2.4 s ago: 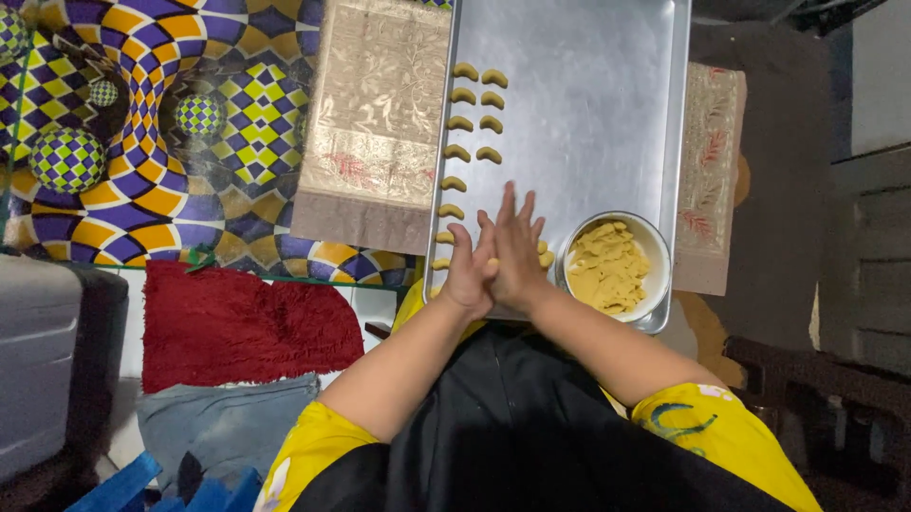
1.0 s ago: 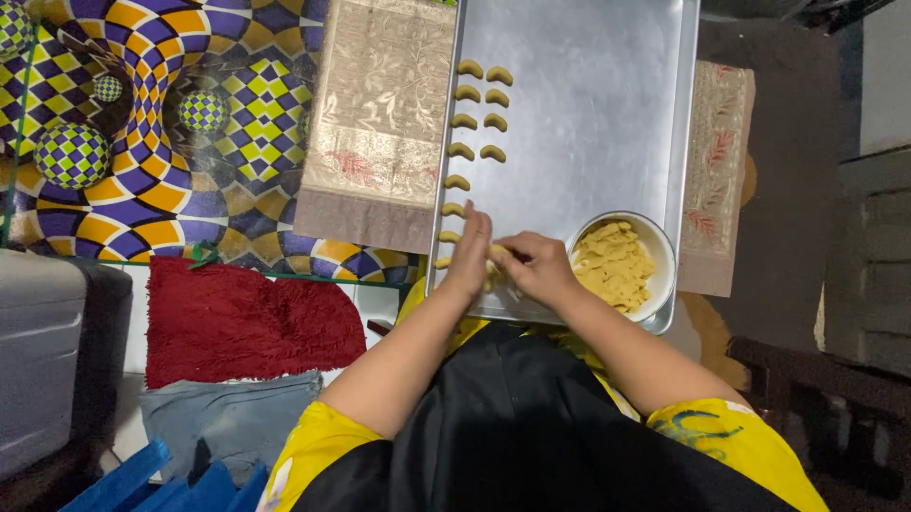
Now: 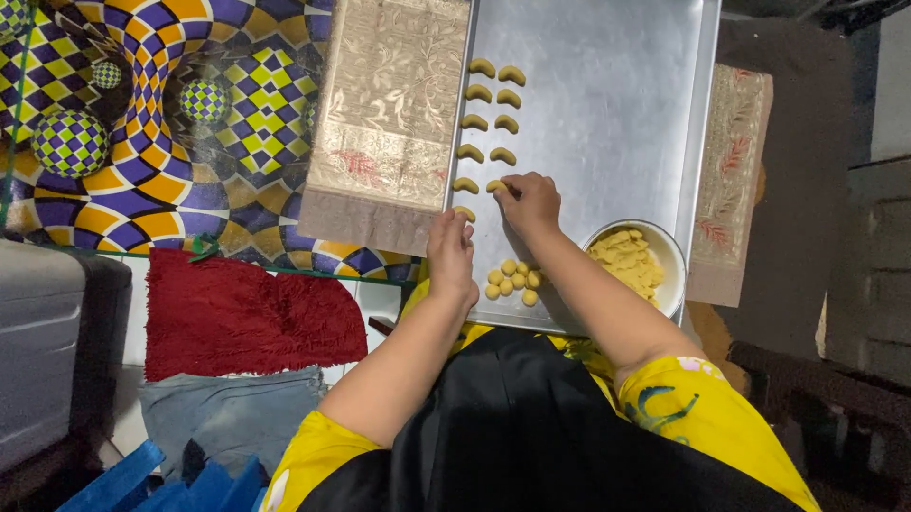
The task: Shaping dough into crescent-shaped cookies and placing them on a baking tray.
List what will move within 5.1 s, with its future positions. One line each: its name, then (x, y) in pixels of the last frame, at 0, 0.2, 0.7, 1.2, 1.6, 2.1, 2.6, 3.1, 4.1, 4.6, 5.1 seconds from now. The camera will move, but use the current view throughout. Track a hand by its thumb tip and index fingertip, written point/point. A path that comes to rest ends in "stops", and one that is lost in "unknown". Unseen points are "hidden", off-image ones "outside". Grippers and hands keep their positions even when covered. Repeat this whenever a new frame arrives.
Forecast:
left hand: (460, 211)/(450, 207) (460, 211)/(449, 208) (458, 210)/(448, 208) (459, 210)/(449, 208) (460, 209)/(449, 207) (480, 224)/(479, 221) (486, 218)/(495, 228) (433, 213)/(506, 216) (461, 231)/(526, 237) (468, 250)/(525, 235) (438, 223)/(506, 222)
right hand: (499, 194)/(504, 184) (498, 199)/(507, 182) (498, 200)/(508, 182) (503, 164)/(506, 146) (510, 197)/(516, 188) (515, 264)/(516, 261) (502, 271)/(505, 252) (460, 351)/(452, 256) (466, 280)/(510, 208) (450, 344)/(470, 251) (467, 341)/(481, 255)

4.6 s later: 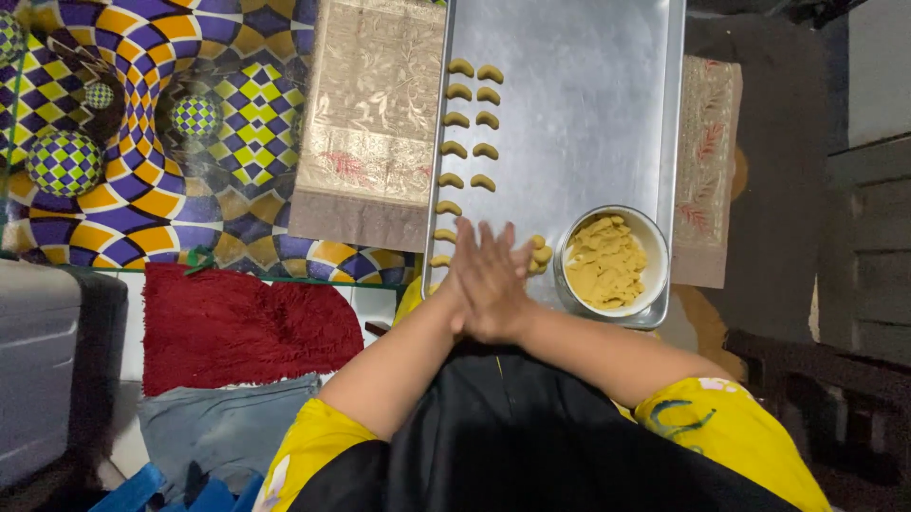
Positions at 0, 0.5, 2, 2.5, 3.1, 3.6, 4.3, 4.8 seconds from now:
left hand: (455, 237)/(510, 221) (425, 211)/(492, 210) (441, 218)/(502, 185) (440, 217)/(495, 202) (436, 220)/(486, 200) (432, 228)/(481, 207) (436, 216)/(495, 207) (424, 207)/(484, 204)
right hand: (441, 327)/(456, 235) (458, 323)/(467, 238) (470, 278)/(496, 198) (469, 263)/(502, 196) (475, 287)/(504, 191) (498, 251)/(523, 173) (470, 289)/(496, 196) (479, 268)/(484, 245)

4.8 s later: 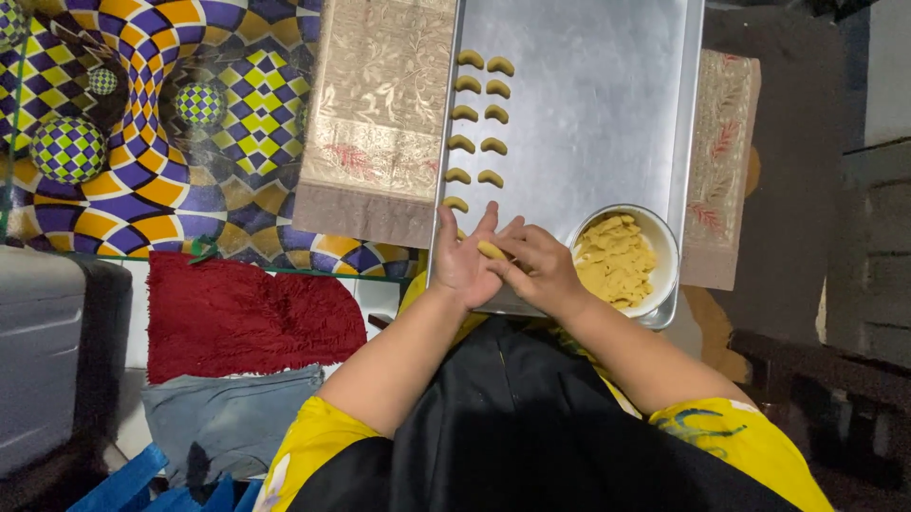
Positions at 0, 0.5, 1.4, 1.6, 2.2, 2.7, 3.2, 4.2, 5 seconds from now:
yellow cookie dough piece: (491, 250) (488, 232) (484, 207) stops
left hand: (430, 202)/(490, 201) (508, 216)/(496, 203) (442, 192)/(425, 194) (441, 193)/(426, 195) (439, 193)/(425, 193) (430, 188)/(422, 186) (448, 227)/(457, 239) (452, 224)/(514, 237) (444, 222)/(498, 204)
right hand: (484, 266)/(489, 242) (502, 257)/(501, 261) (484, 212)/(490, 204) (484, 214)/(489, 204) (491, 184)/(495, 172) (488, 218)/(494, 205) (479, 278)/(480, 270) (462, 257)/(459, 211) (461, 262)/(478, 204)

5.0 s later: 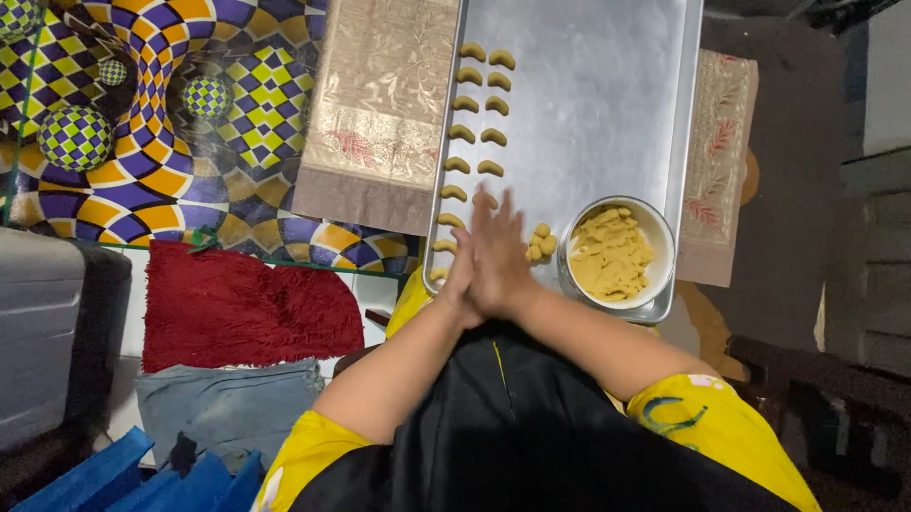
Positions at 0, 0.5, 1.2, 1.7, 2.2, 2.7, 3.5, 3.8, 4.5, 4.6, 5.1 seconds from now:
left hand: (446, 205)/(500, 191) (446, 235)/(481, 229) (448, 223)/(519, 231) (438, 204)/(501, 200) (440, 208)/(498, 206) (424, 223)/(484, 215) (432, 270)/(478, 201) (434, 231)/(481, 204) (422, 229)/(474, 205) stops
right hand: (462, 248)/(480, 191) (454, 274)/(473, 210) (467, 255)/(499, 180) (451, 276)/(474, 199) (447, 289)/(452, 215) (445, 339)/(437, 248) (462, 268)/(485, 199) (469, 241)/(512, 172) (463, 282)/(488, 192) (489, 240)/(511, 170) (472, 245)/(509, 179)

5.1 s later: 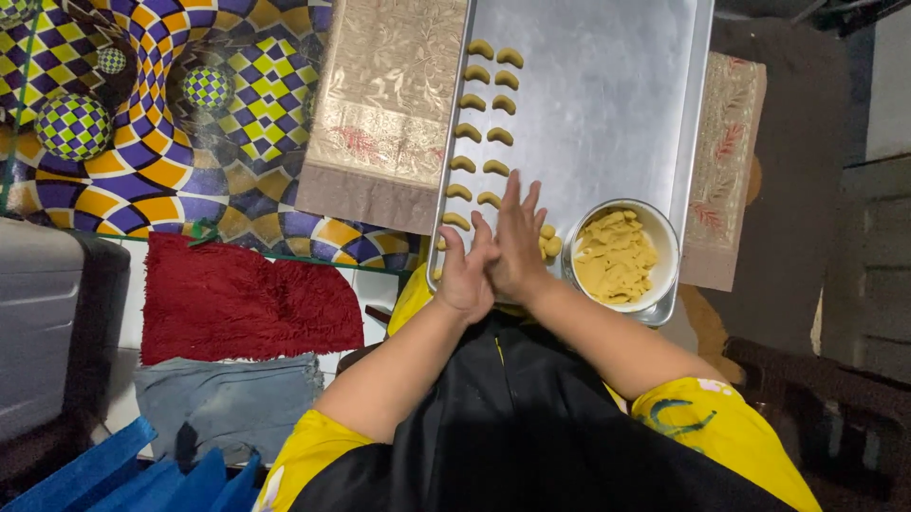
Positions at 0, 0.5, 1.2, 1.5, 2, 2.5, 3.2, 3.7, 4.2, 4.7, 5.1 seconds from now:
yellow cookie dough piece: (483, 258) (482, 252) (490, 231) (492, 225) (496, 214) (486, 220) stops
left hand: (433, 229)/(482, 210) (417, 211)/(494, 206) (486, 216)/(479, 202) (482, 219)/(470, 211) (437, 194)/(438, 192) (428, 197)/(431, 191) (428, 197)/(432, 193) (429, 199)/(434, 196) (445, 200)/(455, 202) (435, 207)/(502, 213) (439, 212)/(476, 187)
right hand: (478, 247)/(517, 179) (536, 229)/(510, 163) (487, 266)/(487, 262) (487, 269)/(486, 262) (498, 222)/(502, 210) (485, 231)/(491, 219) (490, 238)/(494, 217) (502, 277)/(503, 255) (515, 266)/(508, 250) (453, 253)/(456, 184) (454, 265)/(470, 190)

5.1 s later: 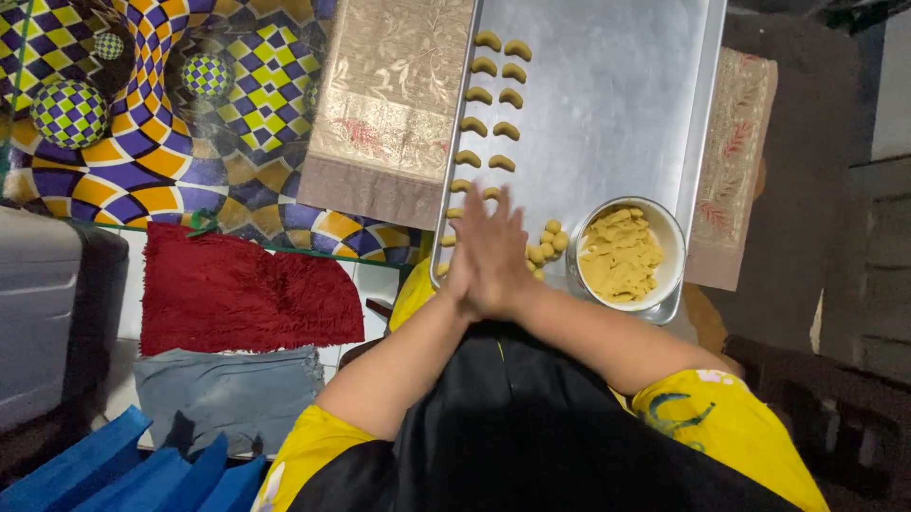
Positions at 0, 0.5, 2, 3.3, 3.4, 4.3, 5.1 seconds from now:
left hand: (447, 212)/(484, 188) (432, 219)/(494, 208) (447, 220)/(513, 209) (439, 218)/(505, 208) (442, 224)/(512, 225) (439, 225)/(508, 210) (433, 229)/(491, 208)
right hand: (462, 267)/(479, 190) (449, 345)/(449, 245) (485, 251)/(509, 173) (488, 245)/(510, 177) (470, 245)/(490, 182) (470, 271)/(493, 193) (481, 257)/(516, 176)

